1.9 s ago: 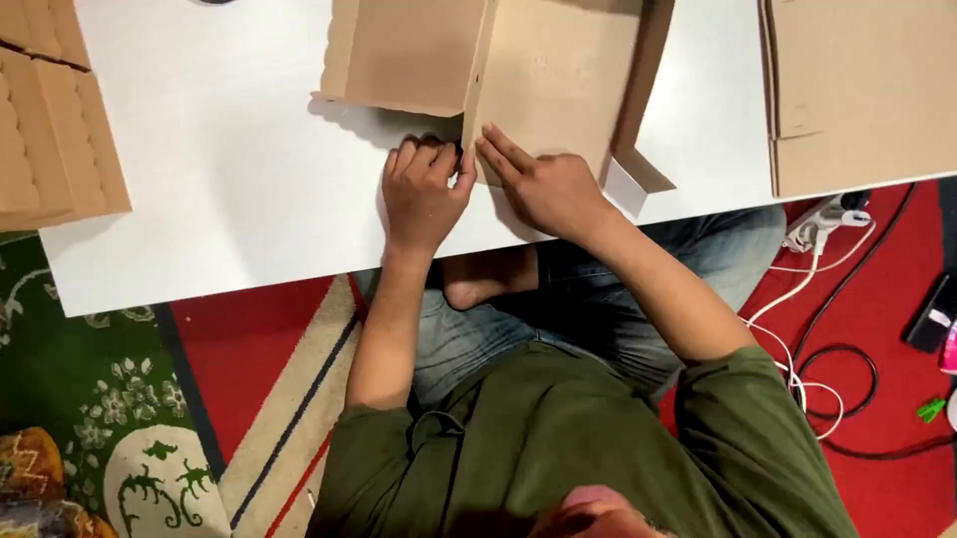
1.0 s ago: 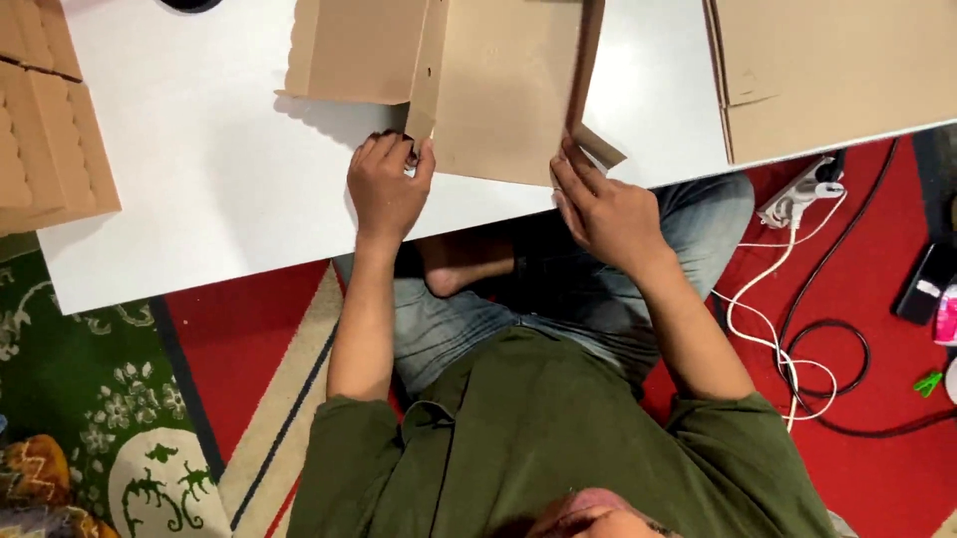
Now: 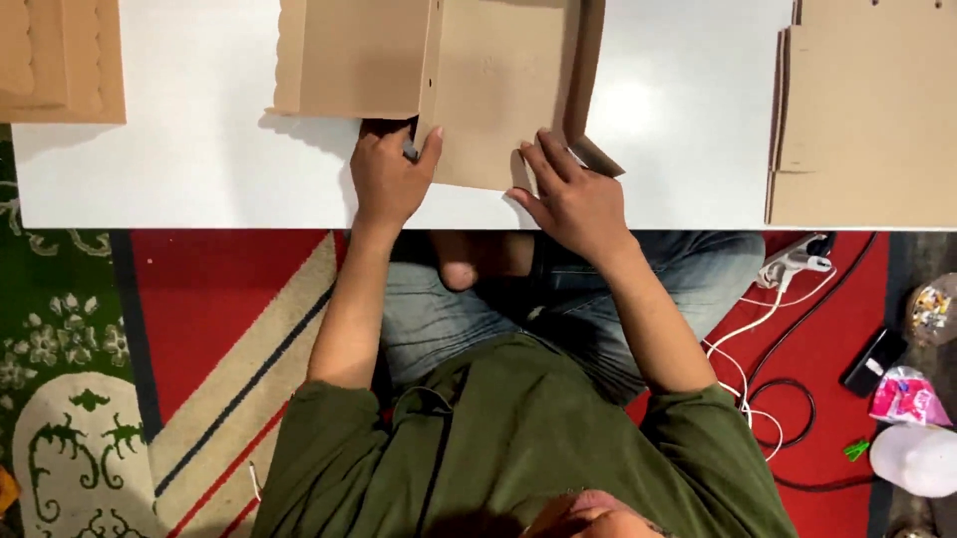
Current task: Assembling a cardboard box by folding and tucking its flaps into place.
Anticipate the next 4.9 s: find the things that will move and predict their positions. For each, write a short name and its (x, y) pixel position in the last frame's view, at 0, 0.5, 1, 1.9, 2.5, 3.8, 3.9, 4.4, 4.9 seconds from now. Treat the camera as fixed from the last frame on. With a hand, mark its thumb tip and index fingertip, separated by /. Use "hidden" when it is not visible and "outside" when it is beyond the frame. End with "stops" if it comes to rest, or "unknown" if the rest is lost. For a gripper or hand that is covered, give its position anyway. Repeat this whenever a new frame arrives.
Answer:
brown cardboard box with scalloped lid: (461, 67) (472, 58) (479, 66) (497, 59) (499, 53) (486, 50) (486, 49) (493, 53) (491, 59)
left hand: (438, 126)/(422, 132) (443, 119)/(430, 145) (447, 124)/(437, 150) (454, 147)/(440, 152) (454, 143)/(446, 142) (457, 140)/(440, 122) (466, 146)/(446, 116) (475, 165)/(478, 162) (477, 165)/(476, 167)
right hand: (512, 189)/(521, 146) (512, 191)/(522, 152) (543, 180)/(526, 154) (597, 160)/(643, 119) (604, 156)/(639, 112) (626, 154)/(641, 117) (633, 151)/(646, 116) (639, 135)/(648, 114) (595, 155)/(613, 127)

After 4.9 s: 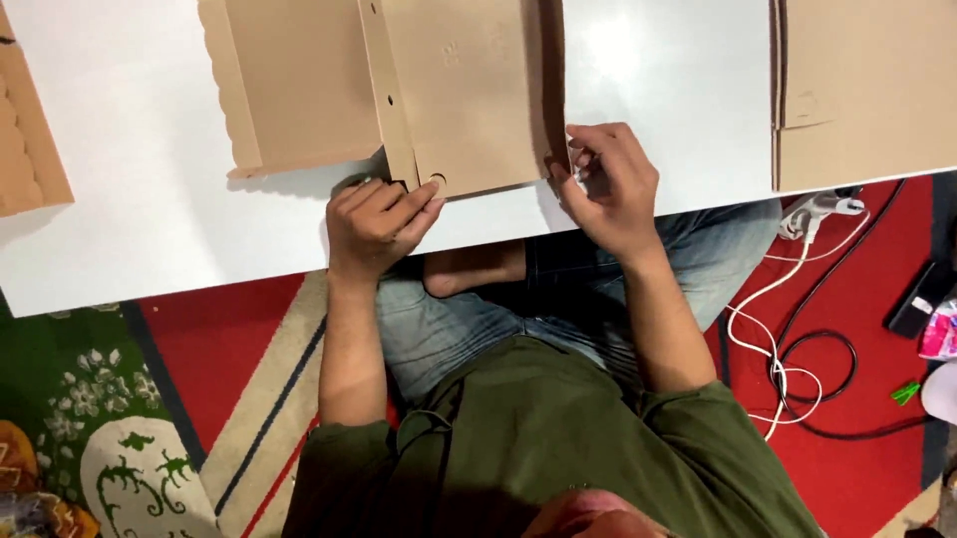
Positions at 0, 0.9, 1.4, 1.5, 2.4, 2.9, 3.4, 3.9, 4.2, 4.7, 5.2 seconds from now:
brown cardboard box with scalloped lid: (419, 75) (412, 73) (416, 72) (419, 70) (425, 60) (427, 46) (430, 50) (434, 56) (428, 59) stops
right hand: (557, 160)/(570, 128) (594, 148)/(610, 105) (620, 139)/(638, 94) (621, 134)/(631, 95) (577, 153)/(584, 123) (583, 146)/(589, 120) (590, 148)/(592, 128) (591, 147)/(593, 135) (595, 145)/(594, 140) (602, 144)/(599, 142) (602, 142)/(595, 150)

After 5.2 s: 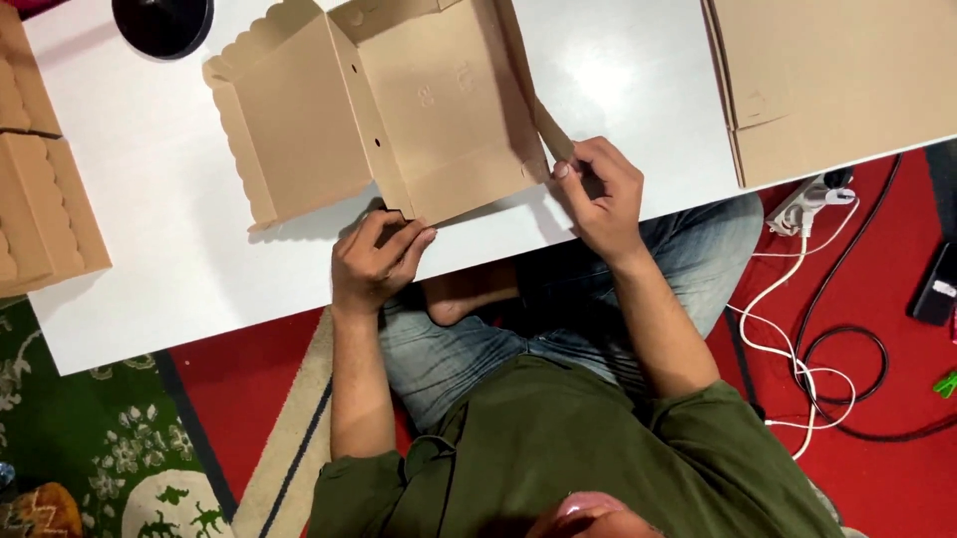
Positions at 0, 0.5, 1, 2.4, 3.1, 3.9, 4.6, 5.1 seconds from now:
brown cardboard box with scalloped lid: (398, 111) (402, 108) (399, 109) (377, 123) (380, 125) (384, 125) (382, 134) (382, 124)
left hand: (429, 224)/(421, 227) (395, 212)/(410, 204) (387, 211)/(403, 210) (405, 212)/(409, 198) (423, 228)/(416, 210) (403, 224)/(392, 208) (396, 204)/(389, 186) (408, 192)/(398, 174)
right hand: (560, 159)/(556, 167) (560, 164)/(558, 174) (537, 164)/(547, 162) (511, 185)/(528, 177) (505, 192)/(512, 178) (516, 195)/(512, 181) (497, 176)/(494, 156) (502, 166)/(495, 126)

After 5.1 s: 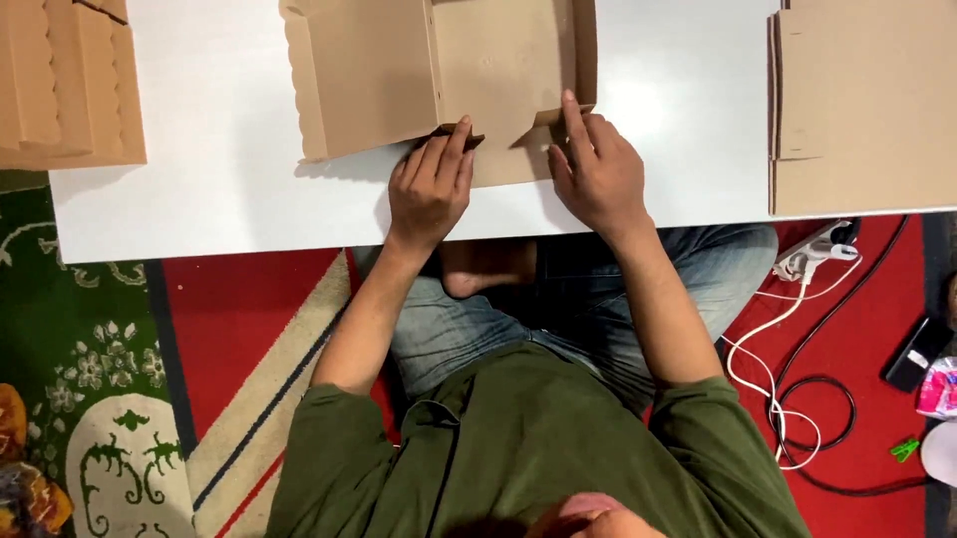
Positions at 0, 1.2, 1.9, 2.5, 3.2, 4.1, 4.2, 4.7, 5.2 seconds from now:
left hand: (466, 144)/(465, 121) (476, 149)/(467, 106) (476, 163)/(480, 160) (521, 165)/(518, 141) (468, 180)/(465, 178) (509, 166)/(504, 139) (505, 171)/(502, 147) (462, 195)/(464, 178) (488, 162)/(469, 144)
right hand: (557, 141)/(567, 96) (567, 151)/(564, 91) (549, 183)/(533, 158) (537, 171)/(537, 144) (582, 160)/(579, 141) (548, 163)/(522, 140) (555, 165)/(527, 143) (586, 182)/(555, 174) (574, 162)/(556, 154)

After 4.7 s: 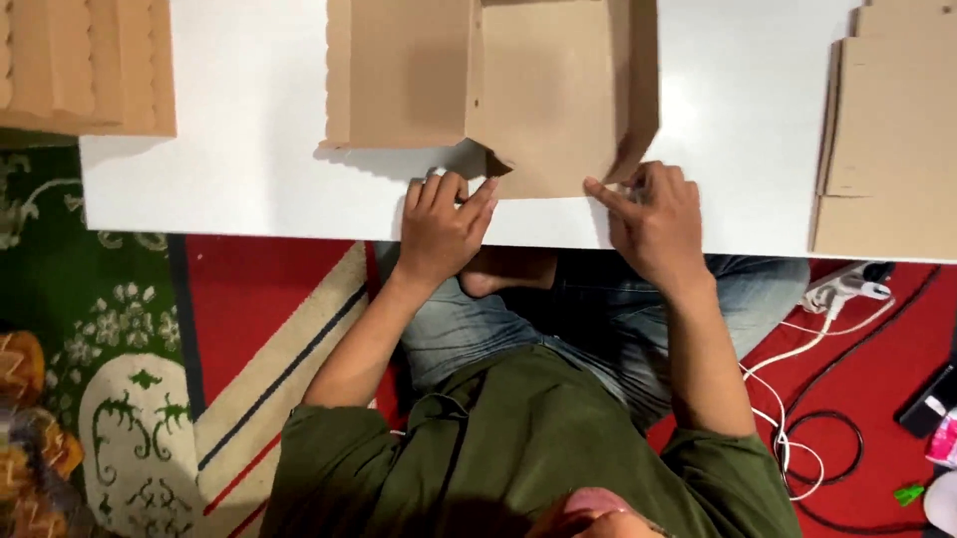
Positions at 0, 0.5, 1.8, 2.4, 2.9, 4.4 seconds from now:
left hand: (492, 201)/(495, 184) (523, 170)/(505, 149) (541, 188)/(541, 171) (550, 175)/(554, 147) (556, 181)/(561, 148) (529, 179)/(533, 162)
right hand: (622, 200)/(591, 188) (611, 178)/(594, 167) (615, 189)/(594, 188) (592, 178)/(572, 158) (598, 168)/(570, 152) (624, 178)/(614, 162)

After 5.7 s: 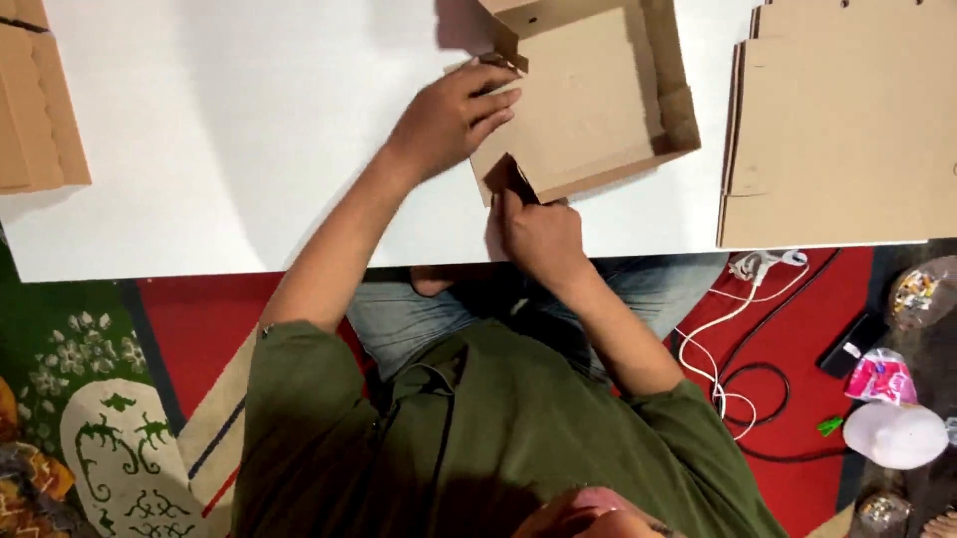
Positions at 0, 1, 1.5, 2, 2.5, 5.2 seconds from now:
brown cardboard box with scalloped lid: (568, 75) (549, 81) (553, 93) (558, 83) (560, 82) (563, 103)
left hand: (509, 112)/(518, 97) (502, 112)/(474, 80) (501, 101)/(479, 74) (518, 134)/(480, 76) (491, 78)/(474, 84) (505, 107)/(484, 74)
right hand: (504, 198)/(516, 207) (480, 188)/(511, 130) (500, 223)/(527, 172) stops

